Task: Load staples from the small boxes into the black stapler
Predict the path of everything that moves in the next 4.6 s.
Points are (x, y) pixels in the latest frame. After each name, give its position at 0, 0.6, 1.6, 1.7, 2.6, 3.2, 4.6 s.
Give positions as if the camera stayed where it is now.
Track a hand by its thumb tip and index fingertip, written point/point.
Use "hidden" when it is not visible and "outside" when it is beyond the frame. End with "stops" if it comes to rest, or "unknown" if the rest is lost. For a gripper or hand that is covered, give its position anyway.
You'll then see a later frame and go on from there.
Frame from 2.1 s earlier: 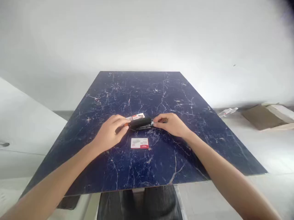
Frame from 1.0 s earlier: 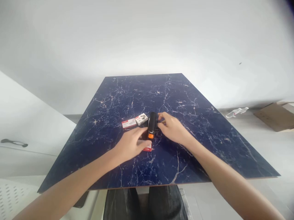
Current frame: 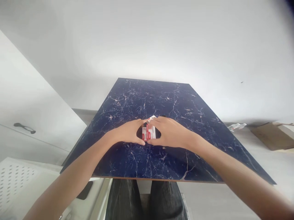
black stapler with orange button: (166, 127) (166, 128) (168, 128) (168, 128) (168, 127) (168, 123) (225, 112)
red and white staple box: (151, 132) (154, 131) (160, 133) (160, 133) (159, 134) (160, 132) (216, 116)
red and white staple box: (145, 133) (154, 138) (162, 140) (162, 140) (159, 141) (161, 140) (215, 120)
small white box with product picture: (151, 118) (151, 118) (151, 118) (151, 118) (155, 120) (158, 121) (212, 109)
left hand: (145, 144)/(149, 123) (154, 141)/(157, 124) (161, 143)/(160, 133) (161, 142)/(159, 133) (158, 126)/(159, 121) (160, 144)/(162, 119) (164, 137)/(170, 126)
right hand: (150, 142)/(149, 131) (165, 125)/(165, 118) (166, 126)/(164, 121) (166, 126)/(165, 122) (166, 126)/(165, 123) (166, 131)/(167, 126) (162, 140)/(157, 119)

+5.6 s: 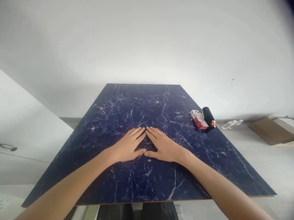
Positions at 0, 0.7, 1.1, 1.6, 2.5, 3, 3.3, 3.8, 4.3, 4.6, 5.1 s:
black stapler with orange button: (209, 117) (209, 117) (207, 114) (133, 115) (105, 120) (101, 120) (98, 121) (95, 118) (85, 125) stops
red and white staple box: (201, 122) (201, 122) (199, 121) (128, 124) hidden hidden hidden hidden (88, 113) (103, 116) (106, 114)
red and white staple box: (200, 126) (200, 126) (198, 126) (128, 130) hidden hidden hidden hidden (94, 123) stops
small white box with product picture: (196, 114) (196, 114) (195, 113) (128, 113) (107, 114) stops
left hand: (145, 151)/(149, 132) (136, 137)/(139, 123) (121, 127)/(122, 118) (115, 123)/(116, 116) (110, 128)/(110, 120) (106, 125)/(107, 120) (105, 127)/(104, 122) (110, 123)/(107, 120) (95, 117)/(93, 110) (107, 120)/(108, 108) (104, 117)/(107, 110)

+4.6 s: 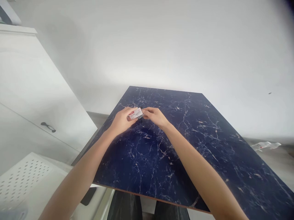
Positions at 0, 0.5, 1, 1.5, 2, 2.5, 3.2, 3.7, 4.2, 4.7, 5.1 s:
black stapler with orange button: (139, 119) (139, 119) (139, 119) (139, 119) (139, 119) (139, 119) (139, 119) (139, 119) (139, 119) (139, 119) (150, 119)
red and white staple box: (136, 114) (139, 112) (138, 110) (139, 112) (138, 110) (138, 111) (124, 116) (127, 114) (129, 114) hidden hidden
small white box with product picture: (132, 111) (132, 111) (132, 111) (132, 111) (132, 111) (132, 111) (132, 111) (132, 111) (132, 111) (132, 111) (143, 114)
left hand: (136, 118)/(138, 107) (135, 115)/(137, 109) (134, 112)/(134, 108) (136, 113)/(135, 109) (136, 113)/(136, 109) (135, 113)/(137, 109) (126, 117)/(124, 114) (134, 113)/(133, 109) (165, 158)/(171, 154) (140, 121)/(137, 108) (145, 127)/(145, 118)
right hand: (144, 111)/(141, 112) (141, 112)/(139, 111) (151, 102)/(150, 101) (147, 107)/(146, 106) (145, 105)/(144, 105) (144, 108)/(143, 108) (146, 112)/(144, 111) (167, 141)/(162, 129) (163, 164)/(157, 138) (162, 160)/(158, 136) (164, 147)/(160, 133)

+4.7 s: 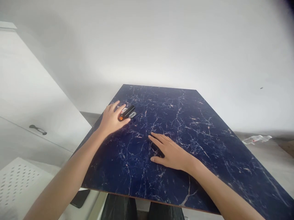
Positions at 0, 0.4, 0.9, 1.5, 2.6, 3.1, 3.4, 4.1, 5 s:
black stapler with orange button: (128, 114) (137, 118) (161, 136) (162, 135) stops
red and white staple box: hidden hidden hidden (145, 129) (159, 138) (155, 132) (158, 135) (153, 134) (156, 133)
small white box with product picture: (124, 110) (134, 114) (159, 130) (159, 127) stops
left hand: (130, 120)/(127, 107) (137, 126)/(137, 117) (150, 145)/(155, 131) (146, 137)/(149, 134) (153, 138)/(153, 134) (148, 130)/(149, 127) (152, 133)/(154, 128) (150, 130)/(153, 127) (152, 134)/(152, 129)
right hand: (152, 160)/(149, 136) (155, 147)/(151, 133) (169, 140)/(167, 136) (170, 140)/(168, 136) (161, 139)/(160, 130) (169, 133)/(164, 133) (165, 138)/(162, 134) (165, 137)/(161, 137) (167, 133)/(166, 135)

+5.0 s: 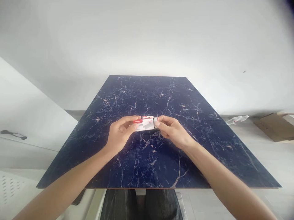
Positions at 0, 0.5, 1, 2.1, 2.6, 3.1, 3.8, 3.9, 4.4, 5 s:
black stapler with orange button: (149, 123) (149, 123) (153, 125) (153, 124) (153, 124) (152, 124) (150, 125) (150, 124) (157, 126) (156, 126)
red and white staple box: (144, 124) (148, 146) (147, 146) (147, 146) (147, 146) (147, 146) (147, 146) (147, 146) (146, 147) (134, 125)
silver strip of staples: hidden (183, 111) (170, 117) (168, 123) (164, 125) (163, 125) hidden hidden hidden hidden
left hand: (139, 126)/(139, 120) (148, 143)/(150, 143) (138, 127)/(141, 126) (137, 126)/(141, 123) (139, 127)/(141, 124) (139, 128)/(142, 124) (139, 129)/(141, 118) (139, 129)/(141, 119) (144, 156)/(152, 140) (138, 133)/(136, 128)
right hand: (155, 123)/(154, 125) (180, 116)/(175, 109) (175, 116)/(171, 112) (168, 124)/(166, 122) (165, 126)/(165, 126) (165, 127)/(165, 128) (166, 137)/(164, 133) (162, 140)/(160, 136) (173, 123)/(171, 122) (164, 129)/(161, 129)

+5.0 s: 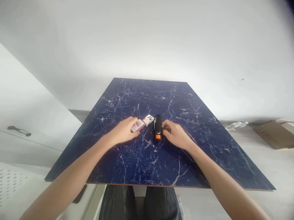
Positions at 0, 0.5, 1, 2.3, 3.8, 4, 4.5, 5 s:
red and white staple box: (137, 125) (146, 133) (146, 133) (150, 122) (149, 130) stops
red and white staple box: (140, 128) (140, 128) (140, 128) (140, 128) (140, 128) (148, 137) stops
left hand: (141, 133)/(139, 128) (144, 141)/(147, 135) (144, 142)/(151, 130) (146, 128)/(148, 120) (149, 129)/(151, 118) (149, 134)/(154, 117) (145, 142)/(152, 119) (145, 138)/(153, 121)
right hand: (165, 130)/(162, 130) (165, 131)/(163, 132) (165, 131)/(162, 132) (159, 119)/(157, 118) (165, 118)/(164, 118) (158, 125)/(159, 122) (155, 131)/(156, 121) (155, 130)/(156, 122)

